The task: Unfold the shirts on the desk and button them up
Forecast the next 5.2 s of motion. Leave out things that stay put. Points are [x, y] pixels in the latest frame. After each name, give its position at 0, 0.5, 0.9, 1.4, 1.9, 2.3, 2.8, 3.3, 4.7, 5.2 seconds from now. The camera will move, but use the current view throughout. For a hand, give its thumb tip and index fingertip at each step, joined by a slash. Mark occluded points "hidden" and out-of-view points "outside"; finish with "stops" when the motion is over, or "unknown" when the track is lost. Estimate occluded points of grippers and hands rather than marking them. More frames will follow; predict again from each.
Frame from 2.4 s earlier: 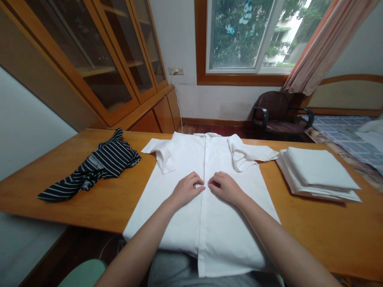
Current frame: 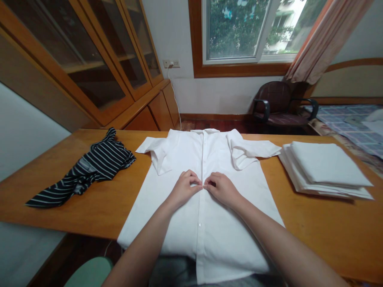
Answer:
left hand: [203, 186]/[202, 187] [201, 186]/[202, 187] [201, 186]/[202, 188] [201, 186]/[202, 188] [201, 186]/[202, 188] [201, 187]/[202, 188] [201, 187]/[202, 188] [201, 186]/[202, 188] [188, 174]/[190, 183] [199, 185]/[202, 184]
right hand: [205, 186]/[205, 188] [207, 187]/[205, 188] [206, 187]/[205, 189] [206, 187]/[205, 189] [206, 187]/[205, 188] [206, 187]/[205, 189] [205, 187]/[206, 189] [206, 188]/[205, 190] [213, 185]/[206, 186] [218, 181]/[213, 182]

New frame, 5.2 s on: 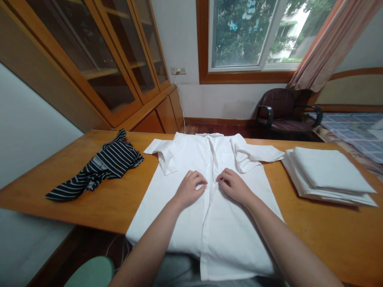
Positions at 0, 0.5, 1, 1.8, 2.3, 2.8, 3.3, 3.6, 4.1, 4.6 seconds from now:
left hand: [204, 185]/[207, 185] [205, 188]/[207, 189] [205, 183]/[206, 184] [198, 180]/[199, 169] [198, 174]/[200, 164] [198, 172]/[200, 162] [198, 172]/[199, 163] [197, 172]/[199, 164] [199, 186]/[202, 188] [208, 204]/[207, 201]
right hand: [223, 182]/[217, 183] [222, 182]/[217, 182] [222, 179]/[216, 174] [219, 172]/[217, 164] [220, 167]/[217, 162] [206, 204]/[203, 204] [206, 206]/[207, 207] [210, 204]/[210, 206] [210, 202]/[210, 207] [211, 200]/[211, 205]

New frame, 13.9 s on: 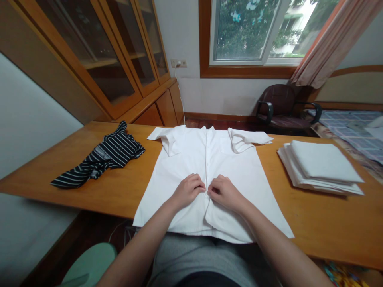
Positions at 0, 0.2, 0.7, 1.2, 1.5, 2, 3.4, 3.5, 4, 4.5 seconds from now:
white short-sleeved button-up shirt: [208, 175] [208, 175] [207, 175] [206, 175] [207, 175] [206, 175] [203, 176] [203, 177] [203, 178] [203, 183]
left hand: [205, 188]/[205, 191] [206, 188]/[205, 191] [205, 188]/[205, 190] [204, 189]/[205, 191] [204, 188]/[204, 192] [203, 184]/[201, 187] [203, 189]/[202, 189] [203, 190]/[203, 189] [201, 199]/[201, 199] [194, 206]/[192, 205]
right hand: [209, 192]/[210, 195] [209, 189]/[209, 194] [209, 190]/[210, 194] [210, 191]/[206, 189] [209, 191]/[206, 191] [212, 187]/[211, 189] [211, 173]/[212, 165] [210, 168]/[212, 161] [209, 157]/[209, 149] [208, 162]/[200, 152]

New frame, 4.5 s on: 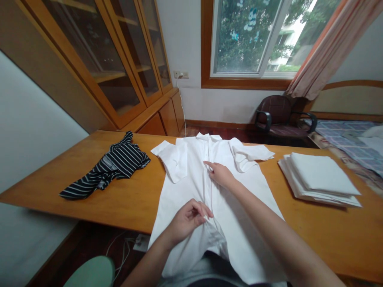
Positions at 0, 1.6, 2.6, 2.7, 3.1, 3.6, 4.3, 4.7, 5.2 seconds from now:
white short-sleeved button-up shirt: [211, 195] [118, 149] [118, 150] stops
folded white shirt: [323, 174] [323, 174] [322, 171] [323, 172] [323, 171] [244, 171] [212, 177] [206, 177] [214, 172]
left hand: [204, 219]/[201, 217] [81, 113]/[73, 122] [145, 160]/[145, 152] [159, 164]/[161, 158] [186, 173]/[190, 171] [187, 174]/[191, 170] [190, 177]/[193, 172] [185, 172]/[186, 167] [186, 171]/[186, 166]
right hand: [212, 173]/[204, 162] [249, 176]/[247, 175] [299, 179]/[312, 170] [301, 181]/[314, 172] [316, 177]/[317, 171] [261, 158]/[262, 154] [225, 193]/[216, 182] [206, 200]/[198, 183] [236, 161]/[231, 158]

